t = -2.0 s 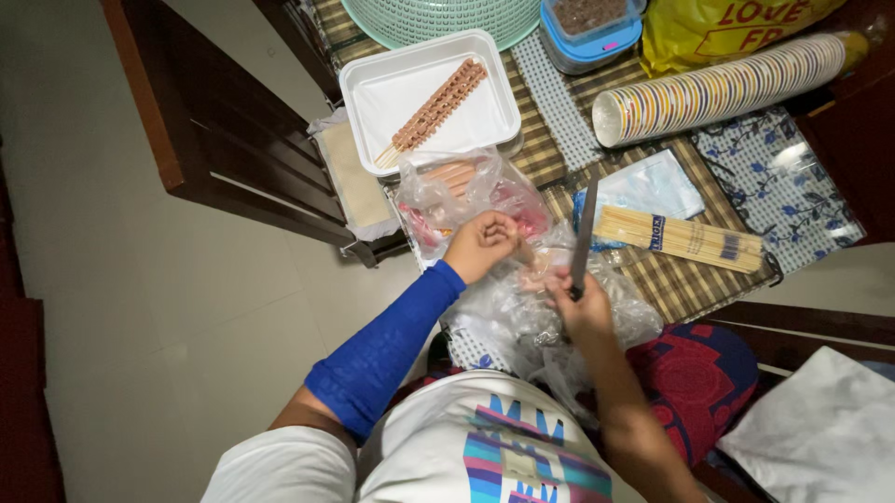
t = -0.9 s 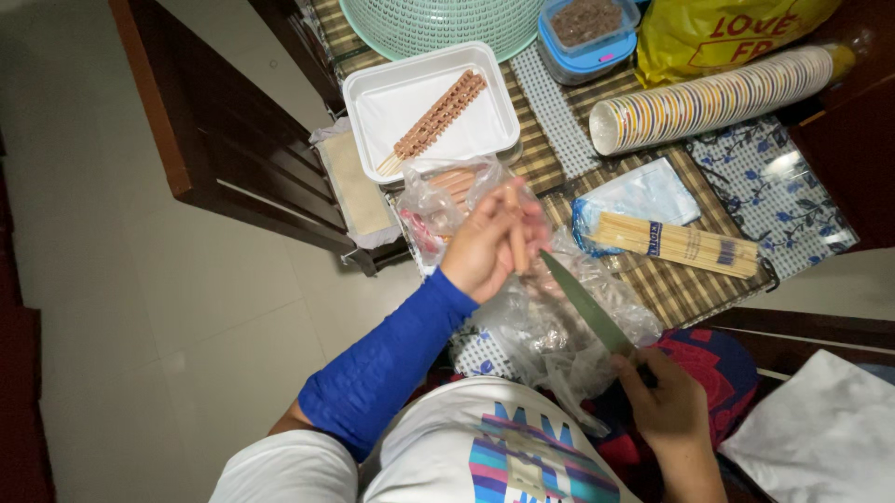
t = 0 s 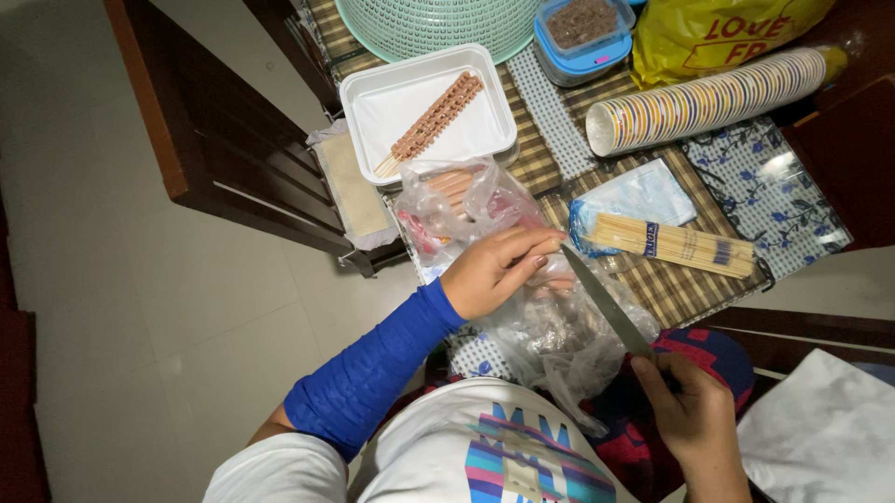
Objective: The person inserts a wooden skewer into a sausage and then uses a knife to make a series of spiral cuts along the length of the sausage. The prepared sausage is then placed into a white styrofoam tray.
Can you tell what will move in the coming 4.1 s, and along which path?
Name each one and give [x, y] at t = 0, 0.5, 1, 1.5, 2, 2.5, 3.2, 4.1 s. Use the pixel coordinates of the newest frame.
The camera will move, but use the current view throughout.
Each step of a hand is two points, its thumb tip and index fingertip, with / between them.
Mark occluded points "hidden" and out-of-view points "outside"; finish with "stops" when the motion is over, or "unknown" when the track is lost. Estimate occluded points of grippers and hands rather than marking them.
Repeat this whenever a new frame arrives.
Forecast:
black-handled kitchen knife: [621, 321] [576, 292] [566, 274] [574, 279] [572, 287] [576, 279] [566, 276] [600, 275]
pink sausage: [540, 249] [559, 281] [552, 291] [554, 278] [543, 283] [552, 277] [546, 275] [523, 235]
left hand: [539, 262]/[559, 237] [559, 299]/[584, 277] [559, 302]/[567, 290] [558, 297]/[565, 282] [548, 292]/[553, 279] [557, 286]/[562, 279] [553, 272]/[561, 275] [537, 235]/[547, 217]
right hand: [640, 364]/[646, 366] [606, 338]/[617, 291] [588, 323]/[586, 281] [583, 301]/[578, 269] [587, 315]/[575, 275] [586, 300]/[576, 269] [579, 298]/[569, 271] [613, 319]/[615, 282]

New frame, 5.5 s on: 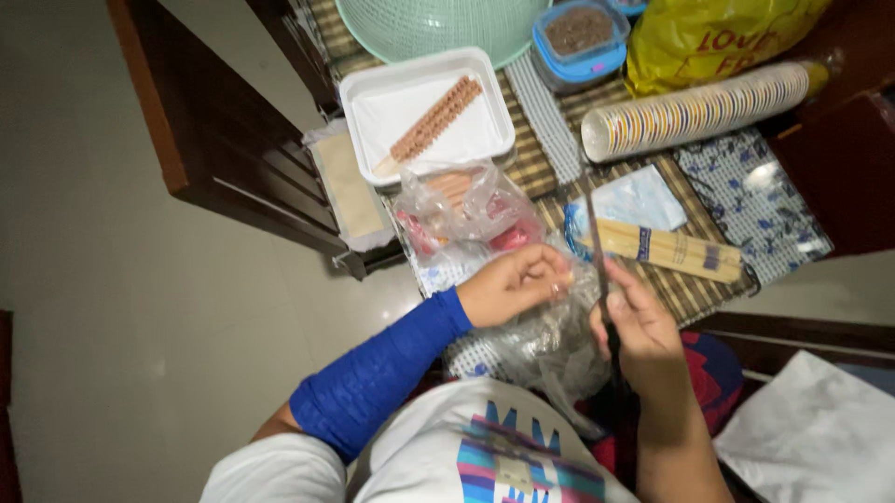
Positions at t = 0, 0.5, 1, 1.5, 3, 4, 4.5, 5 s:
black-handled kitchen knife: [601, 272] [586, 268] [595, 259] [600, 263] [565, 301] [547, 312] stops
pink sausage: [548, 281] [556, 278] [564, 274] [561, 281] [455, 199] [462, 258] [471, 270] [469, 277]
left hand: [560, 282]/[570, 272] [562, 282]/[573, 272] [565, 287]/[581, 270] [561, 292]/[568, 274] [429, 183]/[441, 177] [439, 241]/[451, 237] [460, 257]/[465, 240] [458, 261]/[461, 246]
right hand: [611, 299]/[599, 261] [599, 299]/[587, 269] [605, 294]/[585, 269] [615, 294]/[587, 272] [570, 305]/[556, 288] [571, 242]/[566, 235] [572, 242]/[573, 238] [578, 246]/[581, 246]

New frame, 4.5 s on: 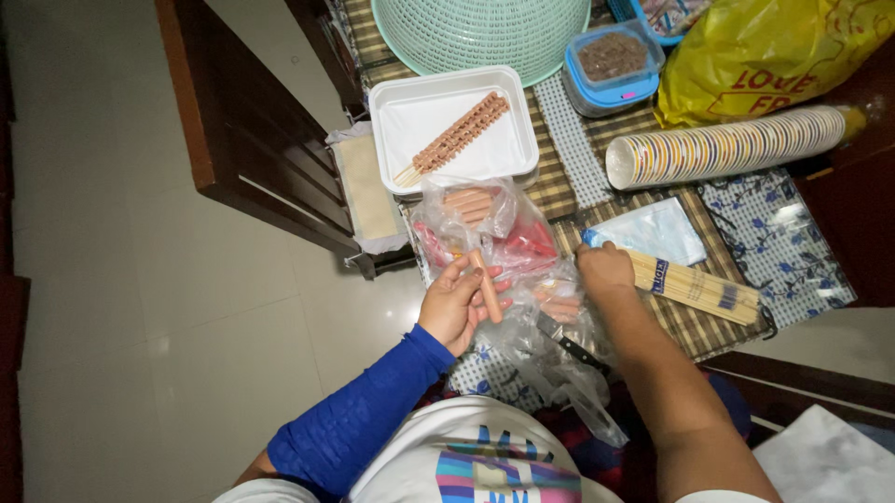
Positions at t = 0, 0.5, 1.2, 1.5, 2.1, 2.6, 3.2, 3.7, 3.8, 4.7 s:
pink sausage: [485, 286] [482, 293] [487, 272] [504, 230] [530, 203] [531, 203] [532, 205] [536, 205] [536, 205] [528, 213]
wooden skewer: hidden hidden [608, 257] [622, 364] [575, 339] [574, 332] [576, 329] [576, 325] [576, 325] [565, 323]
left hand: [476, 272]/[481, 255] [473, 276]/[476, 260] [476, 258]/[471, 226] [488, 207]/[497, 177] [510, 172]/[520, 144] [509, 172]/[521, 144] [511, 173]/[524, 146] [516, 175]/[526, 144] [517, 175]/[526, 144] [499, 171]/[535, 180]
right hand: [588, 263]/[589, 259] [593, 267]/[596, 268] [597, 204]/[606, 197] [638, 330]/[629, 331] [582, 373]/[581, 341] [581, 369]/[583, 337] [583, 367]/[584, 335] [585, 366]/[586, 332] [584, 366]/[584, 330] [573, 361]/[575, 327]

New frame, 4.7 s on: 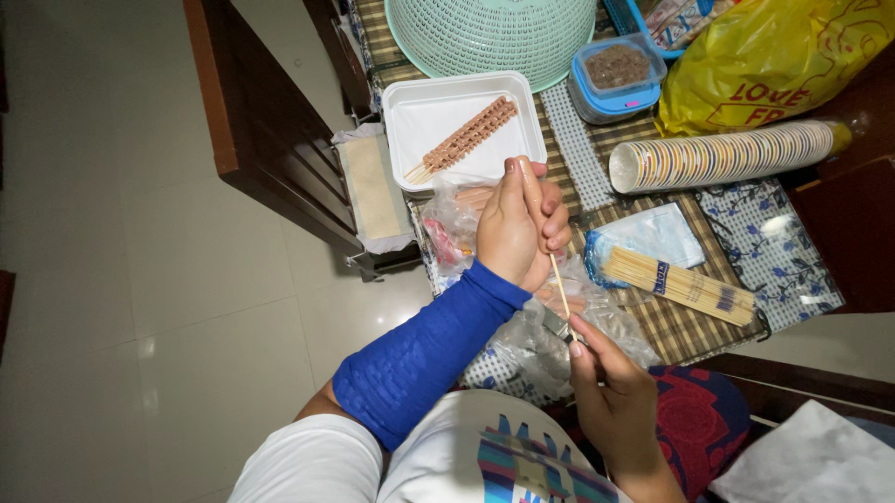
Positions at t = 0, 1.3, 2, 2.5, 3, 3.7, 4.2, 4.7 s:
pink sausage: [536, 204] [541, 221] [546, 233] [540, 230] [552, 229] [550, 234] stops
left hand: [509, 162]/[543, 172] [519, 180]/[551, 193] [526, 193]/[556, 205] [521, 185]/[562, 176] [532, 204]/[545, 171] [532, 210]/[548, 181] [530, 211]/[544, 181] [521, 209]/[541, 188]
right hand: [576, 349]/[577, 317] [563, 337]/[566, 305] [560, 330]/[570, 308] [551, 337]/[555, 321] [572, 339]/[569, 324] [573, 340]/[569, 326] [571, 336]/[568, 321] [567, 335]/[563, 319]

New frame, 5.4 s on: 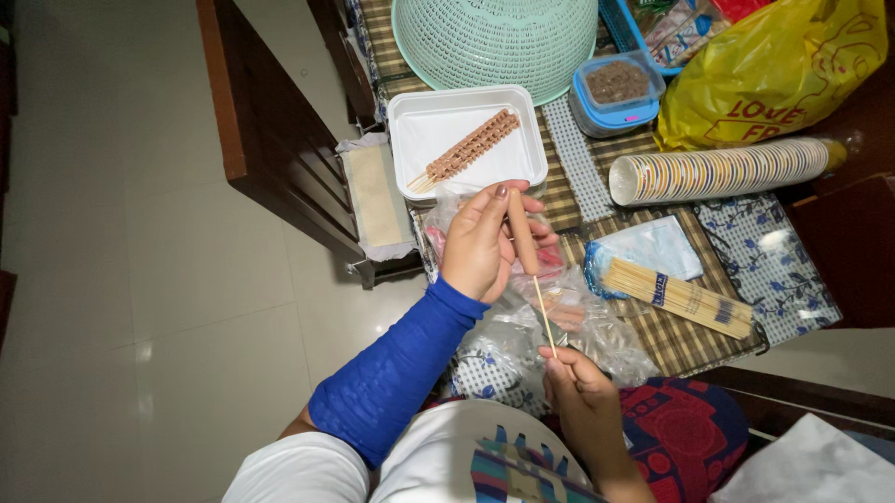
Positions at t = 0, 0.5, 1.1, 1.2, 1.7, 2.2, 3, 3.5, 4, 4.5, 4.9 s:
black-handled kitchen knife: [562, 340] hidden hidden hidden hidden hidden [574, 344] [648, 377] [620, 309] [634, 306] [629, 328]
pink sausage: [522, 232] [528, 234] [535, 232] [531, 235] [539, 230] [564, 221] [553, 247] [537, 242] [539, 234] [550, 241] [559, 270]
wooden skewer: [543, 310] [547, 308] [547, 298] [541, 294] [542, 294] [554, 284] [514, 302] [493, 299] [501, 292] [498, 279] [505, 287]
left hand: [502, 193]/[524, 187] [506, 197]/[532, 195] [517, 213]/[545, 208] [520, 211]/[543, 207] [533, 201]/[555, 203] [546, 208]/[575, 193] [540, 252]/[557, 228] [534, 246]/[549, 230] [537, 241]/[548, 215] [535, 252]/[558, 237] [546, 283]/[565, 257]
right hand: [550, 367]/[538, 355] [551, 353]/[540, 341] [549, 342]/[537, 329] [548, 343]/[533, 330] [543, 347]/[526, 336] [543, 343]/[526, 331] [581, 362]/[583, 347] [640, 389]/[648, 384] [625, 354]/[620, 338] [635, 360]/[639, 334] [637, 388]/[643, 355]

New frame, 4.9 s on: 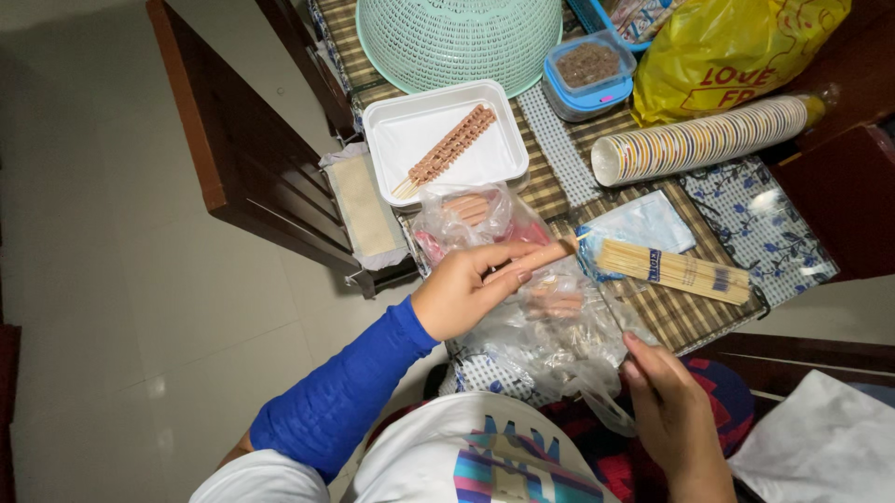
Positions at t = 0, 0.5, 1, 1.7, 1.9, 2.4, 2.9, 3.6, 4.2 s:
black-handled kitchen knife: [610, 310] [602, 305] [602, 304] [598, 302] [586, 299] [573, 303] [576, 302] stops
pink sausage: [534, 260] [539, 273] [542, 279] [542, 282] [537, 288] [525, 297] [528, 293] stops
wooden skewer: [482, 282] [483, 291] [486, 294] [485, 297] [480, 303] [471, 313] [467, 313] [460, 305] [464, 304]
left hand: [522, 274]/[539, 246] [529, 288]/[552, 260] [532, 292]/[551, 263] [528, 295]/[552, 270] [523, 299]/[547, 274] [516, 310]/[542, 285] [517, 302]/[526, 289] [519, 304]/[522, 282] [522, 300]/[523, 278]
right hand: [627, 368]/[628, 335] [621, 366]/[622, 334] [620, 367]/[622, 336] [615, 362]/[614, 331] [607, 358]/[602, 326] [590, 352]/[586, 319] stops

